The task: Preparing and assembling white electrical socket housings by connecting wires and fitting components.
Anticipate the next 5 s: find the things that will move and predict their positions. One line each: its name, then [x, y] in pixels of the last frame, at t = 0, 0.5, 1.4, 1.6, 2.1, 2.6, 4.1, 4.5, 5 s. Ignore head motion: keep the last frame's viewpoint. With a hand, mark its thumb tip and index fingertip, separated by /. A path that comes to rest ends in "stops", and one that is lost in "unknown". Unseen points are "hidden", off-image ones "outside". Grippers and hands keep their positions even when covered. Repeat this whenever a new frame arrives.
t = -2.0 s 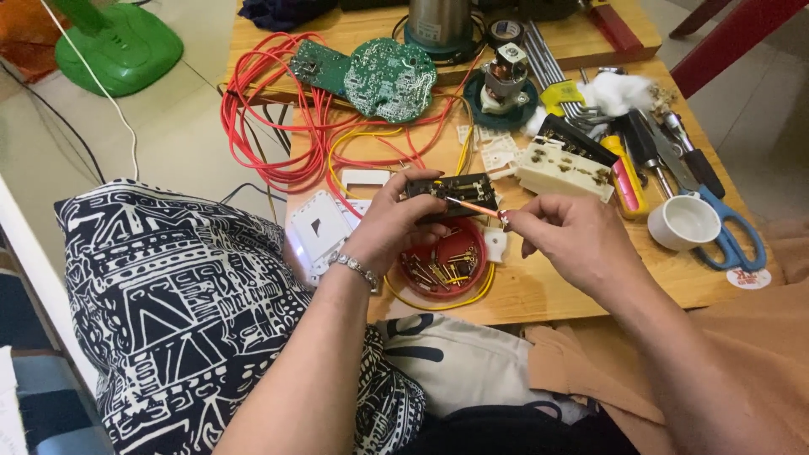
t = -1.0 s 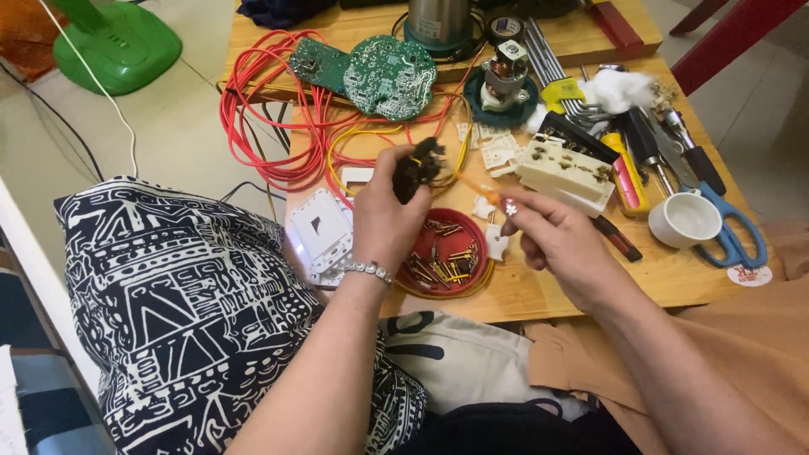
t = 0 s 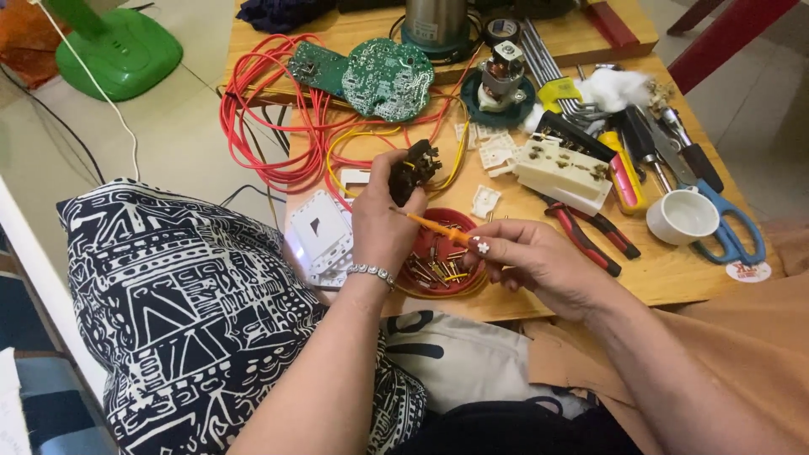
black socket base with brass contacts: [413, 172] [418, 170] [428, 172] [429, 174] [432, 177] [431, 176] [433, 177] stops
orange screwdriver: [445, 231] [489, 196] [493, 208] [494, 210] [486, 211] [481, 211] stops
left hand: [419, 194]/[406, 154] [420, 188]/[401, 156] [430, 199]/[419, 155] [430, 200]/[421, 156] [432, 201]/[425, 156] [432, 202]/[425, 156] [434, 204]/[422, 161] [433, 204]/[425, 162] [437, 206]/[431, 163]
right hand: [478, 244]/[465, 238] [516, 207]/[507, 196] [503, 221]/[494, 203] [508, 220]/[500, 204] [515, 208]/[500, 218] [507, 219]/[503, 234] [500, 216]/[501, 233] [492, 220]/[491, 221] [500, 219]/[497, 232]

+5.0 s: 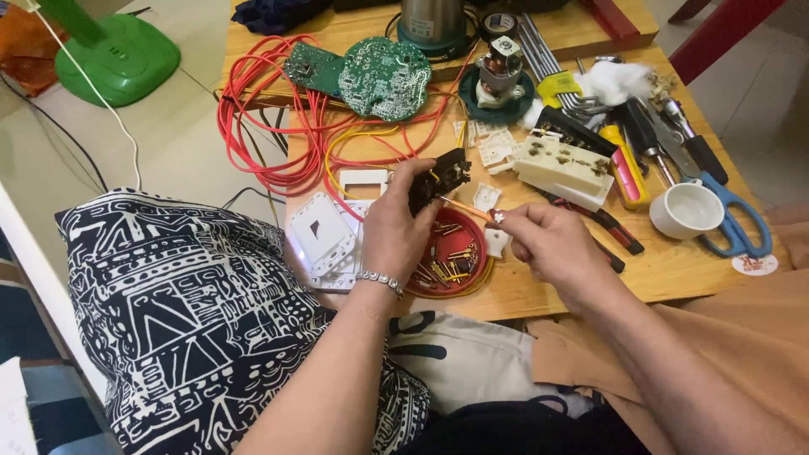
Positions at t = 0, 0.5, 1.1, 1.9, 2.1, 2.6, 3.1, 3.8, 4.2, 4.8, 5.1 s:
black socket base with brass contacts: [439, 179] [439, 178] [441, 182] [446, 184] [447, 185] [449, 184] [451, 185] [452, 181] [455, 186] [453, 185] [411, 168]
orange screwdriver: [480, 214] [488, 218] [485, 224] [475, 221] [472, 220] [473, 219] [476, 221] [474, 221] [474, 224] [474, 219] [497, 214]
left hand: [437, 206]/[431, 163] [438, 205]/[429, 161] [442, 209]/[433, 167] [442, 212]/[441, 168] [441, 214]/[443, 170] [445, 213]/[446, 169] [445, 215]/[446, 171] [446, 212]/[445, 169] [447, 217]/[451, 175] [446, 215]/[447, 170] [427, 184]/[393, 155]
right hand: [501, 219]/[499, 232] [496, 235]/[486, 215] [491, 235]/[480, 220] [490, 230]/[476, 223] [489, 229]/[476, 227] [495, 232]/[480, 230] [495, 229]/[476, 234] [485, 228]/[471, 231] [489, 236]/[479, 234] [487, 230]/[474, 232] [506, 225]/[498, 206]

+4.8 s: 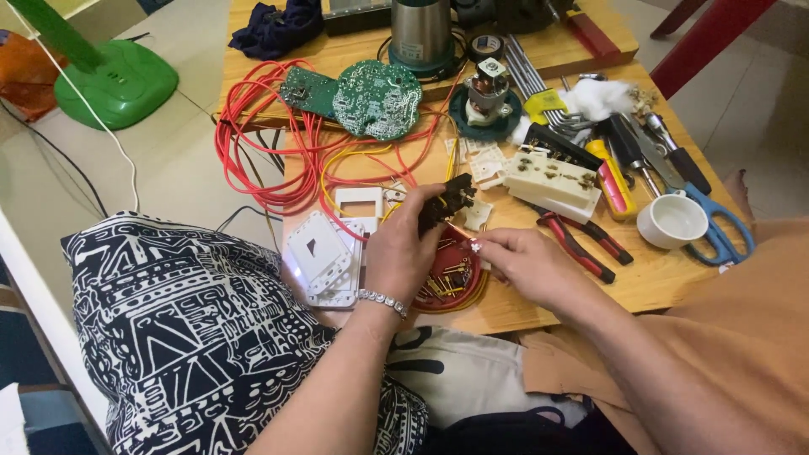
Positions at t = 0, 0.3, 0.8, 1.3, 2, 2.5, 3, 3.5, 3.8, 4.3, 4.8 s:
black socket base with brass contacts: [446, 202] [405, 186] [428, 176] [466, 185] [466, 184] [471, 184] [472, 185] [475, 185] [472, 187] [448, 174] [451, 181]
orange screwdriver: [468, 235] [491, 230] [500, 213] hidden hidden hidden hidden hidden hidden hidden hidden
left hand: [441, 231]/[441, 188] [421, 202]/[388, 174] [443, 207]/[403, 167] [467, 228]/[436, 174] [471, 230]/[436, 175] [472, 230]/[439, 175] [477, 232]/[444, 176] [479, 232]/[447, 175] [478, 232]/[444, 177] [453, 220]/[420, 168] [433, 194]/[420, 182]
right hand: [480, 245]/[468, 247] [499, 240]/[492, 221] [514, 218]/[504, 204] [487, 200]/[480, 195] [475, 209]/[473, 207] [473, 210]/[472, 206] [477, 212]/[475, 208] [480, 208]/[479, 208] [478, 210]/[474, 212] [452, 201]/[454, 202] [464, 188]/[459, 185]

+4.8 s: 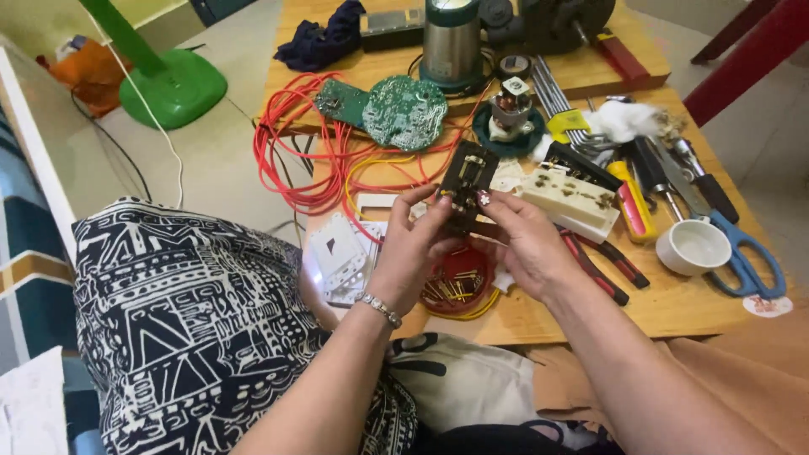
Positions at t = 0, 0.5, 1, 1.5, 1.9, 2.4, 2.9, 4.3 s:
black socket base with brass contacts: [465, 187] [424, 185] [450, 198] [453, 203] [450, 200] [466, 208] [472, 212] [443, 221]
cream socket cover with scorched holes: [571, 198] [571, 198] [571, 198] [546, 186] [548, 190] [528, 157] [503, 182] [466, 198]
left hand: [447, 200]/[432, 186] [413, 176]/[420, 182] [441, 194]/[446, 198] [434, 206]/[442, 192] [432, 203]/[440, 190] [443, 192]/[450, 183] [450, 167]/[452, 193] [422, 187]/[440, 187]
right hand: [478, 195]/[472, 191] [495, 197]/[496, 195] [523, 201]/[521, 190] [541, 214]/[572, 168] [548, 219]/[578, 178] [515, 187]/[548, 164] [497, 192]/[501, 181] [456, 225]/[493, 188]

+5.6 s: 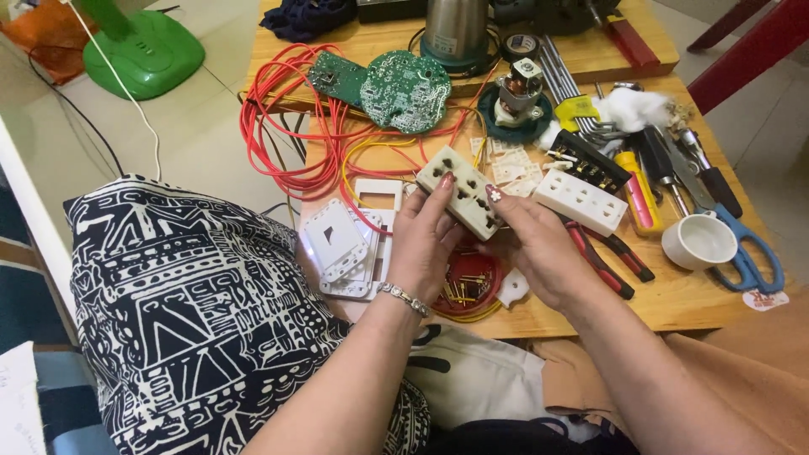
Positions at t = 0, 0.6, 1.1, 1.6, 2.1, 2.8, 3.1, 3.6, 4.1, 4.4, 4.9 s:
black socket base with brass contacts: hidden hidden [470, 224] [467, 225] [460, 223] [455, 157] [458, 155] hidden hidden hidden hidden
left hand: [452, 177]/[449, 180] [485, 198]/[456, 180] [472, 176]/[453, 179] [476, 184]/[427, 175] [472, 190]/[423, 169] [470, 176]/[449, 152] [475, 180]/[458, 156] [445, 171]/[433, 168] [462, 179]/[428, 164] [451, 172]/[424, 167] [442, 173]/[424, 171]
right hand: [491, 189]/[481, 197] [487, 192]/[482, 196] [513, 178]/[498, 196] [511, 184]/[497, 203] [498, 201]/[489, 206] [489, 206]/[490, 183] [486, 203]/[486, 183] [468, 232]/[495, 171] [473, 236]/[487, 171] [461, 238]/[489, 167] [459, 231]/[498, 173]

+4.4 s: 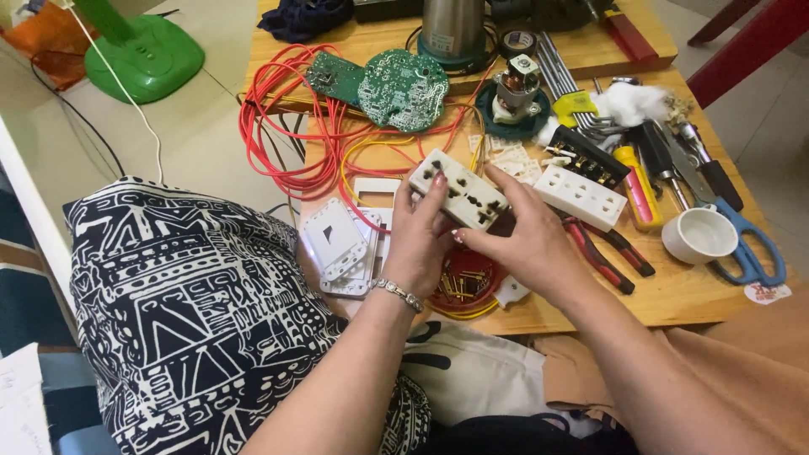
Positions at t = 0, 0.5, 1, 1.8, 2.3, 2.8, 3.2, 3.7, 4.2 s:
black socket base with brass contacts: hidden hidden hidden hidden [460, 215] [461, 210] [453, 205] [445, 198] [465, 207]
left hand: [447, 171]/[421, 166] [439, 172]/[422, 170] [448, 177]/[426, 162] [465, 182]/[426, 167] [424, 152]/[434, 156] [460, 173]/[453, 163] [457, 172]/[456, 167] [437, 161]/[453, 161] [485, 188]/[458, 181]
right hand: [458, 236]/[486, 166] [457, 230]/[495, 172] [487, 195]/[478, 200] [483, 207]/[474, 209] [501, 197]/[504, 211] [506, 195]/[485, 209] [470, 233]/[474, 217] [455, 227]/[467, 216] [471, 225]/[499, 186]

